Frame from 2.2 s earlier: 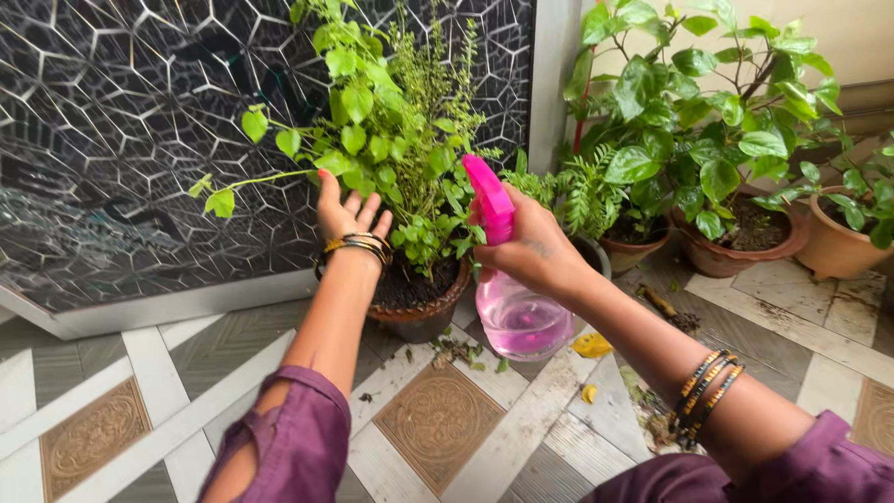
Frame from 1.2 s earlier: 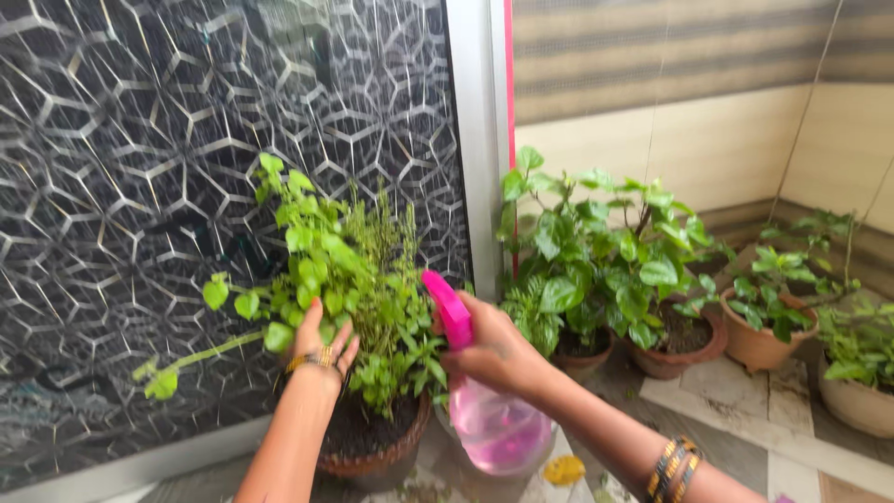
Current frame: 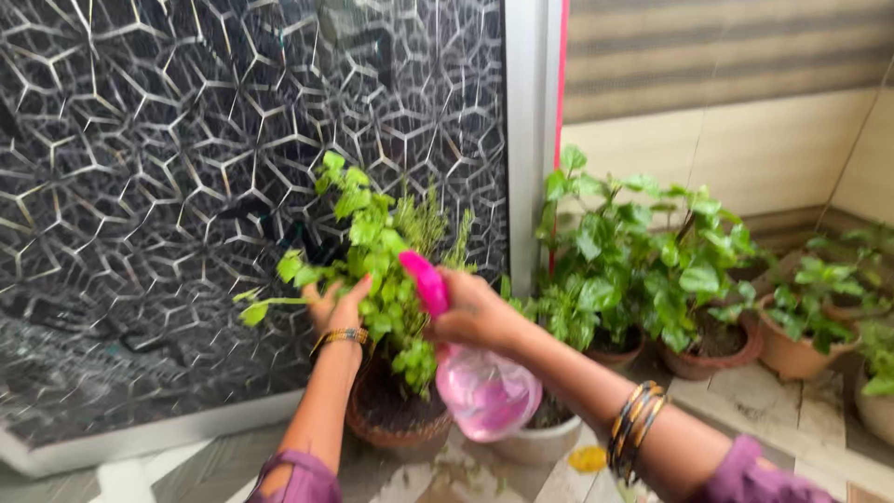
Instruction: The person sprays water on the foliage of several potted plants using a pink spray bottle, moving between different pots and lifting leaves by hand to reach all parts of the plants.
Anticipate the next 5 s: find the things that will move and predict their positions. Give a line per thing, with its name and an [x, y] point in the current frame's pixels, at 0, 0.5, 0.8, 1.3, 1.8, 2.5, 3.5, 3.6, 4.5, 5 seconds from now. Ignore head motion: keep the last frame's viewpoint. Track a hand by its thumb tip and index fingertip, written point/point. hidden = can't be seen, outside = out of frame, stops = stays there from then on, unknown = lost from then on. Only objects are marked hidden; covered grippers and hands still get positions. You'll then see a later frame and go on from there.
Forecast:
pink spray bottle: [468, 358] [466, 359] [485, 355] [504, 362] [506, 380] [484, 387] [520, 415] [527, 423] [524, 418] [620, 460]
left hand: [368, 282]/[319, 278] [370, 285]/[352, 272] [381, 285]/[366, 275] [388, 284]/[368, 279] [392, 282]/[377, 277] [383, 289]/[373, 291] [400, 320]/[347, 315] [407, 328]/[361, 322] [381, 310]/[368, 310] [438, 343]/[430, 337]
right hand: [427, 333]/[425, 299] [427, 336]/[426, 307] [448, 325]/[450, 290] [465, 331]/[466, 295] [463, 353]/[459, 313] [438, 366]/[429, 336] [474, 390]/[467, 370] [479, 399]/[473, 381] [484, 392]/[479, 345] [586, 440]/[575, 392]

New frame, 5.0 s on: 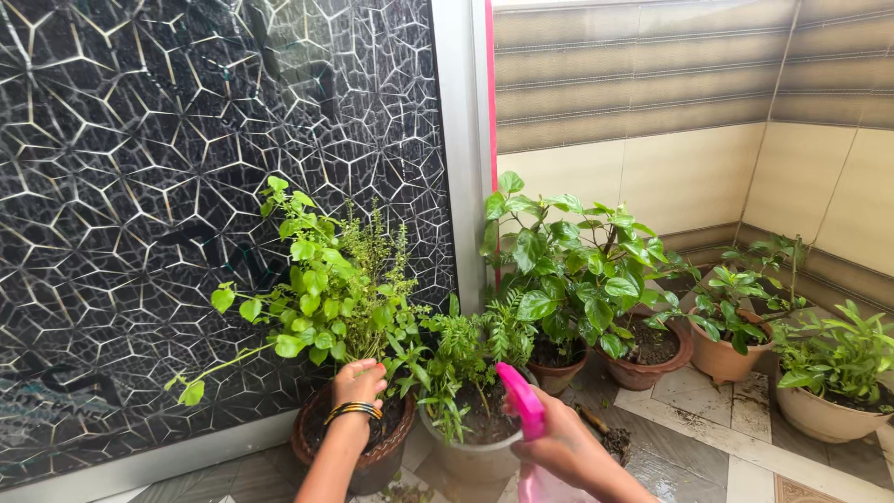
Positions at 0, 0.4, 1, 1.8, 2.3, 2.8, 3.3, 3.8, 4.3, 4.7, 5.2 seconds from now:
pink spray bottle: [546, 462] [532, 432] [587, 449] [634, 401] [648, 401] [658, 376] [691, 364] [704, 368] [696, 365] [703, 346] [704, 336]
left hand: [382, 367]/[375, 361] [434, 359]/[428, 350] [475, 371]/[470, 365] [499, 360]/[499, 358] [545, 369]/[548, 367] [477, 351]/[478, 348] [569, 294]/[522, 267] [599, 303]/[580, 295] [569, 305]/[562, 290] [583, 302]/[572, 288] [571, 301]/[573, 287]
right hand: [514, 445]/[505, 401] [513, 435]/[503, 396] [555, 420]/[554, 383] [601, 378]/[596, 352] [618, 374]/[620, 345] [631, 347]/[631, 323] [658, 337]/[654, 317] [675, 341]/[669, 323] [664, 336]/[659, 312] [667, 316]/[665, 296] [671, 305]/[667, 287]

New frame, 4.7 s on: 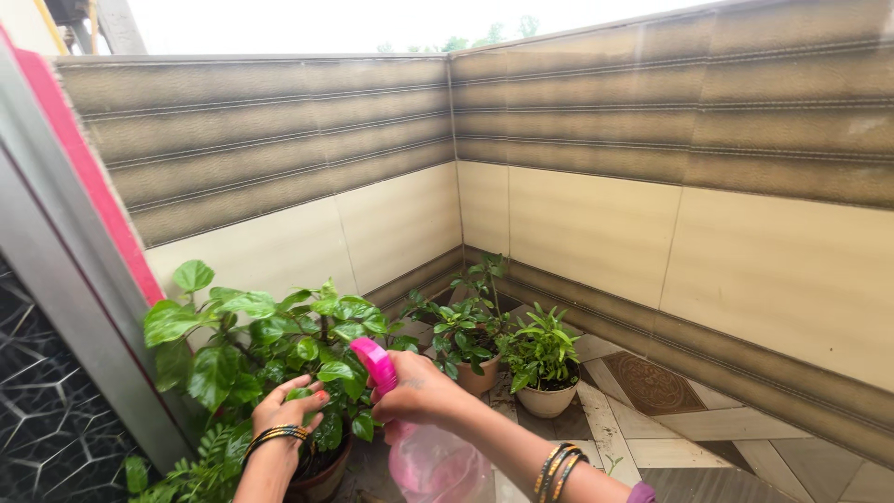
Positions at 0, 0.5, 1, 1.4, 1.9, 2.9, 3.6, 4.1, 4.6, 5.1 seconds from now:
pink spray bottle: [420, 436] [418, 425] [390, 462] [381, 487] [362, 499] [351, 501] outside outside outside outside
left hand: [320, 396]/[309, 379] [308, 397]/[310, 376] [300, 409]/[295, 387] [290, 412]/[287, 392] [234, 405]/[171, 410] [275, 432]/[248, 423] [275, 428]/[254, 416] [261, 423]/[245, 421] [250, 441]/[236, 435] outside/[236, 478]
right hand: [378, 414]/[376, 386] [377, 400]/[376, 375] [346, 437]/[352, 411] [343, 458]/[347, 426] [319, 471]/[326, 436] [307, 474]/[314, 442] [300, 502]/[304, 467] outside/[308, 467] outside/[303, 499] outside

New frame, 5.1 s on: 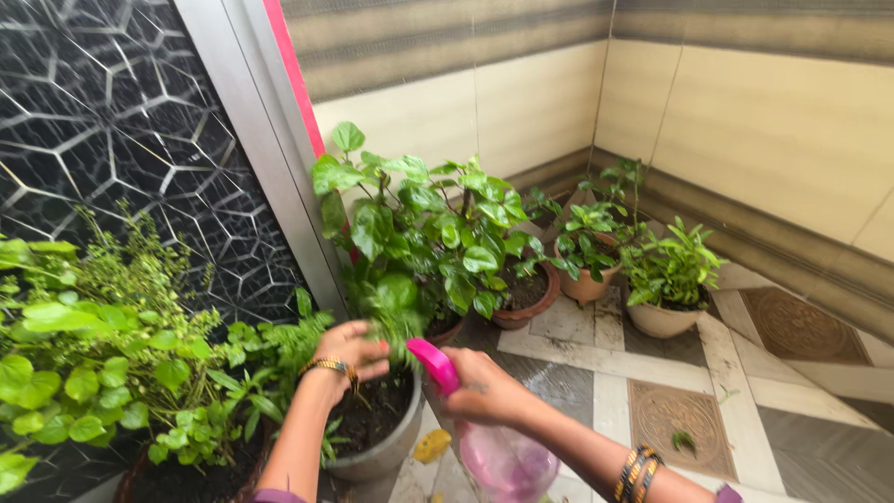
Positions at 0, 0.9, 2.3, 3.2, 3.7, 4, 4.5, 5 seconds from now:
pink spray bottle: [485, 430] [463, 429] [399, 440] [385, 431] [401, 461] [406, 465] [433, 436] [439, 425]
left hand: [383, 343]/[376, 323] [372, 337]/[368, 324] [321, 357]/[305, 349] [324, 360]/[310, 349] [327, 363]/[316, 352] [317, 359]/[305, 351] [317, 335]/[269, 327] [375, 334]/[358, 320]
right hand: [441, 404]/[439, 379] [421, 404]/[425, 374] [366, 418]/[369, 394] [351, 412]/[352, 386] [363, 439]/[371, 411] [366, 440]/[372, 411] [400, 417]/[401, 387] [403, 404]/[404, 375]

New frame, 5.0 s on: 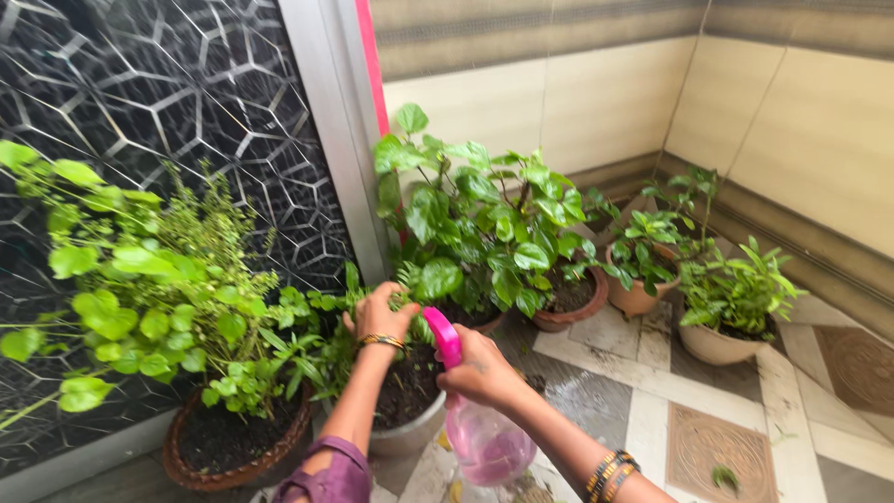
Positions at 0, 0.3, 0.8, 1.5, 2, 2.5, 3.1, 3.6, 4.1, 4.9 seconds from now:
pink spray bottle: [476, 407] [470, 401] [420, 391] [339, 407] [285, 421] [266, 424] [235, 446] [240, 436] [277, 442] [234, 388]
left hand: [417, 307]/[402, 292] [409, 306]/[394, 294] [313, 289]/[303, 276] [220, 289]/[239, 286] [191, 308]/[205, 301] [161, 374]/[156, 380] [148, 303]/[113, 279] [140, 307]/[122, 284] [131, 303]/[121, 285] [130, 306]/[127, 290]
right hand: [443, 381]/[445, 352] [437, 373]/[440, 343] [384, 368]/[381, 333] [288, 387]/[284, 363] [234, 396]/[241, 370] [211, 400]/[215, 363] [167, 413]/[183, 403] [174, 406]/[185, 378] [217, 419]/[218, 391] [162, 365]/[161, 335]

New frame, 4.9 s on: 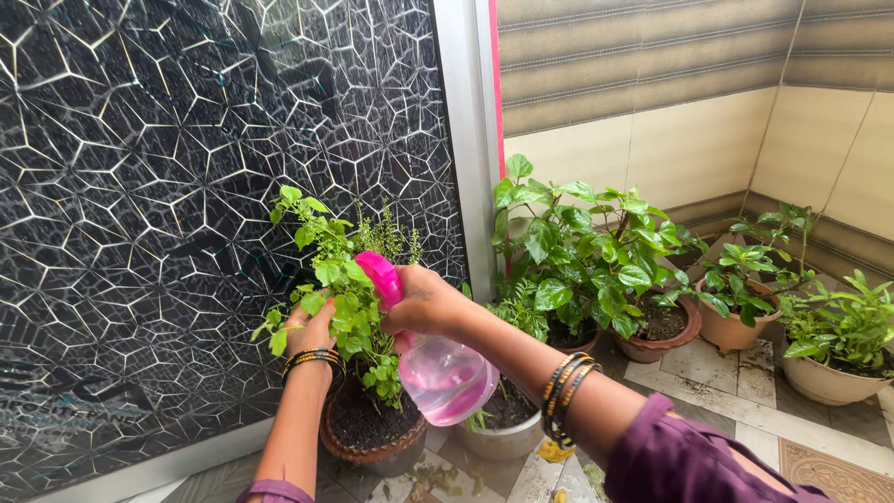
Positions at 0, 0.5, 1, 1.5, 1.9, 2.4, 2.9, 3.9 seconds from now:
pink spray bottle: [429, 348] [419, 317] [470, 335] [500, 367] [467, 386] [483, 379] [458, 379] [421, 327]
left hand: [332, 303]/[329, 293] [329, 307]/[327, 297] [331, 307]/[330, 298] [332, 308]/[331, 302] [331, 310]/[330, 304] [330, 312]/[329, 306] [337, 316]/[335, 308] [330, 310]/[311, 296]
right hand: [390, 326]/[386, 308] [385, 298]/[382, 282] [436, 312]/[435, 295] [464, 346]/[458, 326] [432, 368]/[424, 332] [451, 359]/[446, 332] [423, 353]/[422, 333] [387, 305]/[388, 286]

